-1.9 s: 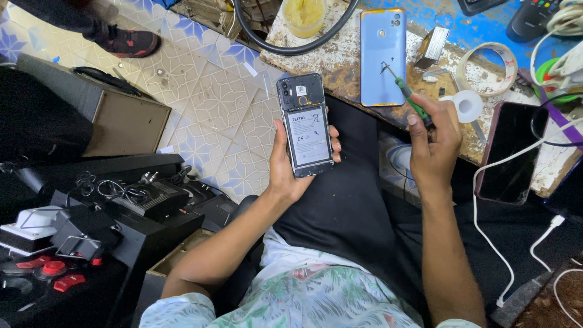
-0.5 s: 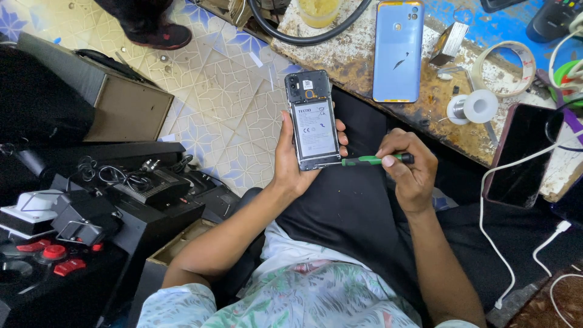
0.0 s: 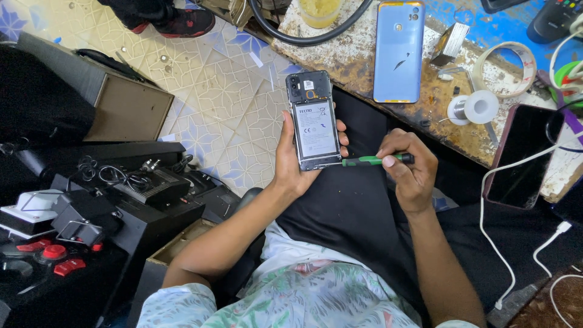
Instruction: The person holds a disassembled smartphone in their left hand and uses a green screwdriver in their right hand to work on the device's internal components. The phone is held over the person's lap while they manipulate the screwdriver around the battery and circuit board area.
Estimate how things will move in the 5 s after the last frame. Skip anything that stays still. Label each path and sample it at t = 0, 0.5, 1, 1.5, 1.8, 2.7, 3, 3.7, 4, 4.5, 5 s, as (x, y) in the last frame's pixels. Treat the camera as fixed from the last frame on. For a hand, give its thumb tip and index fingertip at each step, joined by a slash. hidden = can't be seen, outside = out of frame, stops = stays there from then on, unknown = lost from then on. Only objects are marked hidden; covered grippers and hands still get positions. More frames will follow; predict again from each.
green screwdriver: (366, 161) (366, 161) (367, 161) (363, 167) (355, 179) (351, 175) (353, 172) (354, 170) (354, 178) (448, 127) (461, 132)
left hand: (284, 111)/(334, 112) (284, 111)/(334, 112) (285, 112)/(334, 111) (292, 116)/(331, 113) (294, 117)/(325, 113) (290, 116)/(322, 112) (291, 115)/(324, 111) (294, 116)/(324, 112) (294, 115)/(325, 111) (292, 118)/(336, 109) (289, 119)/(342, 107)
right hand: (386, 154)/(379, 157) (386, 153)/(378, 156) (386, 153)/(379, 157) (379, 163)/(372, 164) (357, 182)/(355, 175) (347, 183)/(357, 174) (356, 173)/(371, 173) (354, 176)/(361, 171) (346, 184)/(355, 175) (466, 126)/(464, 126) (470, 123)/(482, 131)

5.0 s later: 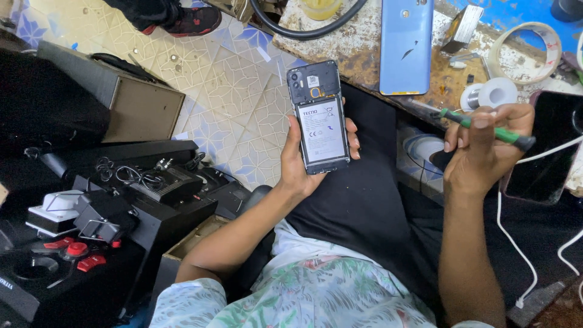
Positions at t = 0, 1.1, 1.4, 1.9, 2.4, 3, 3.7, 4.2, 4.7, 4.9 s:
disassembled smartphone with exposed battery: (319, 118) (325, 120) (325, 121) (344, 136) (382, 96) (377, 99) stops
green screwdriver: (472, 124) (435, 79) (445, 89) (467, 94) (471, 98) (456, 102) (464, 100) (470, 102) stops
left hand: (289, 117)/(344, 102) (298, 112)/(349, 111) (300, 114)/(348, 114) (353, 143)/(376, 124) (397, 96)/(412, 67) (388, 96)/(409, 68) (385, 94)/(409, 70) (384, 94)/(413, 71) stops
right hand: (481, 114)/(496, 122) (435, 90)/(441, 67) (447, 102)/(451, 78) (475, 103)/(470, 83) (480, 107)/(475, 87) (465, 109)/(460, 92) (474, 107)/(468, 90) (483, 108)/(474, 92) stops

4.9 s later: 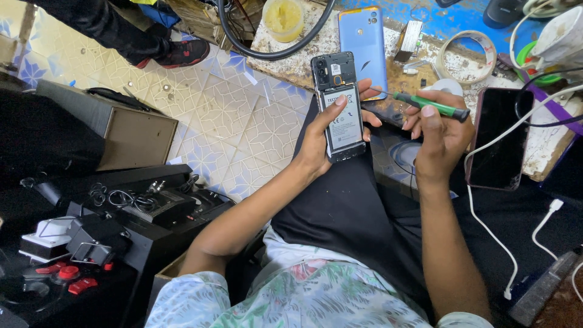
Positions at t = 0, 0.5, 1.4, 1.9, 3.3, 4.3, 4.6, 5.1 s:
disassembled smartphone with exposed battery: (339, 107) (340, 107) (319, 97) stops
green screwdriver: (419, 102) (417, 104) (418, 138) (399, 134) (390, 131) (392, 140) (396, 136) (389, 139)
left hand: (340, 101)/(368, 81) (342, 103)/(369, 83) (286, 87)/(344, 64) (287, 87)/(345, 64) (289, 87)/(336, 61) (297, 90)/(344, 65) stops
right hand: (429, 104)/(423, 93) (422, 105)/(418, 94) (431, 137)/(440, 133) (407, 133)/(412, 127) (398, 137)/(402, 128) (403, 138)/(404, 142) (397, 143)/(406, 119) (393, 143)/(394, 133)

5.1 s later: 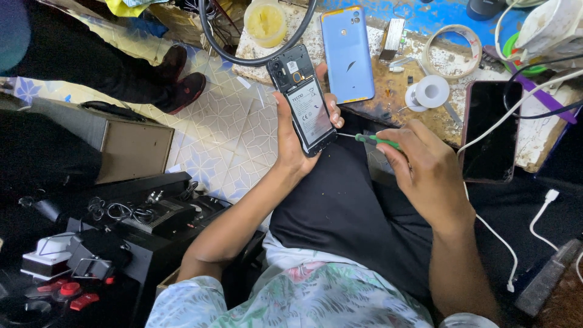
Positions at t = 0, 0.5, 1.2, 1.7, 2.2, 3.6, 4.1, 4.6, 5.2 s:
right hand: (381, 145)/(380, 135) (382, 145)/(387, 136) (385, 155)/(392, 138) (385, 148)/(397, 138) (385, 145)/(378, 138) (380, 139)/(378, 133) (378, 146)/(378, 135) (380, 136)/(389, 139) (384, 141)/(386, 132)

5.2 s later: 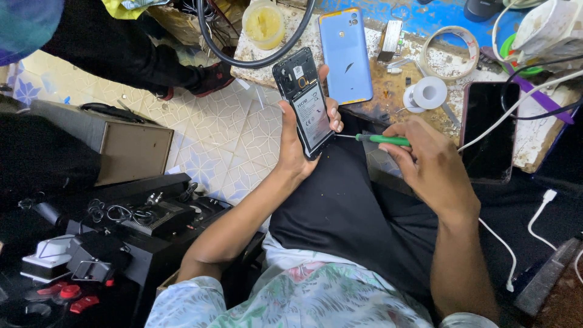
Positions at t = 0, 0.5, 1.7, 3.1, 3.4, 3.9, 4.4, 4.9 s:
disassembled smartphone with exposed battery: (304, 104) (303, 103) (301, 101) (306, 103) (292, 96) (300, 101) (299, 101) (290, 100)
green screwdriver: (376, 138) (375, 138) (377, 136) (377, 141) (396, 123) (386, 108) (386, 109) (376, 138)
left hand: (278, 102)/(324, 72) (276, 100)/(323, 71) (273, 99)/(321, 70) (278, 99)/(326, 72) (255, 96)/(309, 61) (265, 98)/(319, 68) (263, 97)/(316, 68) (250, 98)/(303, 65)
right hand: (384, 144)/(385, 134) (382, 138)/(392, 138) (383, 143)/(387, 132) (376, 141)/(381, 136) (401, 125)/(404, 119) (393, 114)/(392, 105) (393, 116)/(391, 106) (391, 140)/(381, 130)

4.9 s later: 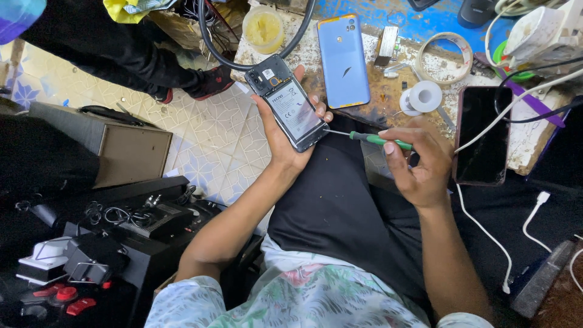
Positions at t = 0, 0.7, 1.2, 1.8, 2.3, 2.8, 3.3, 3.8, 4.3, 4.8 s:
green screwdriver: (372, 138) (363, 143) (362, 142) (368, 138) (368, 137) (367, 137) (368, 137) (368, 138) (358, 145) (361, 147)
left hand: (250, 99)/(301, 68) (252, 98)/(305, 71) (254, 96)/(307, 71) (254, 97)/(308, 71) (253, 95)/(309, 71) (255, 96)/(310, 72) (255, 95)/(310, 70) (255, 96)/(310, 70) (267, 97)/(306, 68) (273, 99)/(310, 70)
right hand: (386, 141)/(377, 131) (377, 142)/(365, 138) (376, 141)/(365, 138) (384, 132)/(373, 132) (383, 133)/(373, 131) (383, 133)/(373, 131) (384, 132)/(374, 131) (382, 133)/(373, 131) (364, 150)/(359, 139) (364, 148)/(369, 144)

